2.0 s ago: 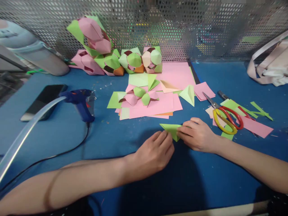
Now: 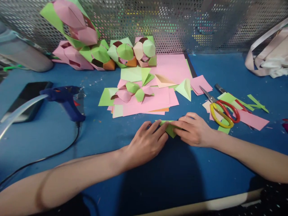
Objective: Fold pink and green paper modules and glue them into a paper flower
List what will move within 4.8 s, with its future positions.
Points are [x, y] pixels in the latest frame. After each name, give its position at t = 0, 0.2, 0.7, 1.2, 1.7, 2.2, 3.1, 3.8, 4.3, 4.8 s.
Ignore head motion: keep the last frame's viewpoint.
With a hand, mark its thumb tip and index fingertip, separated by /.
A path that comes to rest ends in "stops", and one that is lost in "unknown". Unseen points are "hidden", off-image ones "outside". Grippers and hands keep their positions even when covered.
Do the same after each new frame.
green folded paper sheet: [170, 127] [170, 127] [168, 126] [168, 126] [168, 126] [171, 127] [165, 127] [162, 125] [177, 129] [178, 131]
left hand: [163, 138]/[164, 136] [163, 138]/[164, 136] [169, 153]/[168, 150] [168, 155]/[168, 152] [169, 153]/[167, 152] [172, 153]/[169, 152] [173, 153]/[170, 152] [172, 153]/[169, 153] [173, 157]/[172, 155] [172, 142]/[172, 141]
right hand: [179, 133]/[175, 131] [179, 133]/[174, 131] [179, 133]/[173, 130] [179, 132]/[174, 130] [179, 132]/[174, 130] [185, 133]/[179, 130] [167, 125]/[157, 123] [173, 129]/[161, 124] [196, 135]/[187, 127] [187, 141]/[178, 132]

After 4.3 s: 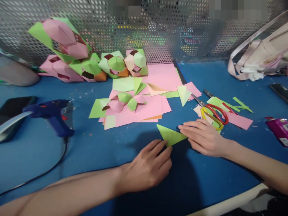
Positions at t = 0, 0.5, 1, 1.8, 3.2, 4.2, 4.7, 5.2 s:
green folded paper sheet: [171, 136] [171, 137] [172, 136] [174, 136] [174, 135] [174, 134] [172, 131] [169, 120]
left hand: [168, 165]/[168, 163] [166, 149]/[166, 148] [160, 133]/[158, 137] [166, 140]/[163, 142] [166, 131]/[165, 132] [172, 136]/[168, 126] [170, 139]/[173, 133] [169, 129]/[170, 122]
right hand: [190, 140]/[180, 132] [181, 147]/[172, 139] [194, 143]/[191, 140] [193, 143]/[192, 141] [185, 132]/[182, 114] [184, 134]/[180, 116] [200, 121]/[191, 116] [208, 116]/[207, 112]

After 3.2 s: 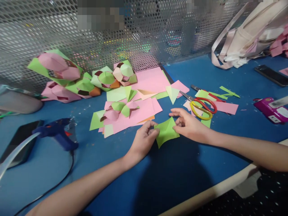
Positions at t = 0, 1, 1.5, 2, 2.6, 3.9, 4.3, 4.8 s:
green folded paper sheet: [166, 131] [164, 131] [163, 128] [158, 119] [148, 104] [158, 93] stops
scissors with red and yellow handles: [200, 105] [200, 105] [200, 105] [198, 107] [203, 121] [199, 134] [195, 130] [195, 132]
left hand: [158, 129]/[157, 130] [163, 132]/[159, 124] [162, 135]/[164, 129] [159, 126]/[160, 120] [155, 116]/[153, 107] [171, 100]/[160, 87] [171, 99]/[158, 86] [172, 100]/[159, 88]
right hand: [176, 127]/[170, 111] [172, 128]/[168, 113] [185, 114]/[177, 111] [197, 108]/[196, 105] [201, 121]/[194, 113] [185, 133]/[183, 125] [182, 130]/[182, 120] [182, 131]/[182, 124]

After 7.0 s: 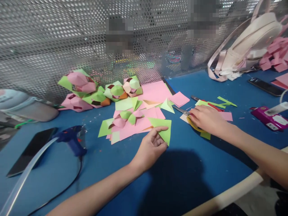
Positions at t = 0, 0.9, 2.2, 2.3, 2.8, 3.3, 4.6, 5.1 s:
green folded paper sheet: [163, 129] [171, 105] [165, 138] [164, 136] [160, 131] [164, 136] [168, 145] [170, 143]
left hand: [168, 143]/[167, 129] [161, 139]/[161, 143] [156, 126]/[159, 133] [155, 126]/[158, 131] [160, 128]/[162, 124] [161, 136]/[167, 128] [158, 142]/[166, 141] [155, 146]/[163, 143]
right hand: [190, 116]/[191, 117] [175, 109]/[178, 112] [168, 133]/[171, 138] [169, 132]/[171, 138] [167, 142]/[162, 134] [171, 132]/[173, 136] [170, 137]/[163, 137] [179, 135]/[174, 136]

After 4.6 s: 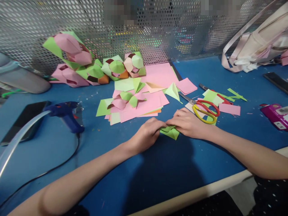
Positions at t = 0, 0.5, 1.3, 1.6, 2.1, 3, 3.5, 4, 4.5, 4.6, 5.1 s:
green folded paper sheet: [171, 132] [172, 131] [162, 114] [161, 117] [163, 120] [165, 125] [166, 128] [166, 129] [166, 130] [166, 130] [164, 132]
left hand: [160, 128]/[169, 128] [156, 132]/[165, 130] [160, 115]/[160, 114] [158, 114]/[161, 109] [160, 117]/[164, 110] [162, 120]/[164, 115] [165, 123]/[166, 125] [165, 124]/[166, 125] [165, 124]/[165, 128] [165, 124]/[166, 128] [162, 125]/[167, 128]
right hand: [174, 124]/[166, 124] [183, 123]/[177, 124] [169, 111]/[171, 100] [170, 118]/[168, 102] [170, 116]/[170, 105] [171, 116]/[170, 111] [170, 121]/[167, 120] [169, 125]/[167, 122] [169, 124]/[171, 126] [169, 123]/[171, 126] [172, 126]/[164, 128]

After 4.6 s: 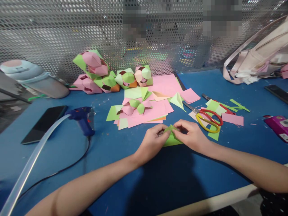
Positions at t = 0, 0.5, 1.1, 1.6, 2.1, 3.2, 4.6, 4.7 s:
right hand: [174, 130]/[176, 133] [177, 133]/[170, 134] [177, 136]/[172, 138] [175, 134]/[170, 133] [176, 130]/[173, 133] [177, 130]/[175, 134] [175, 134]/[174, 137] [175, 135]/[173, 137]

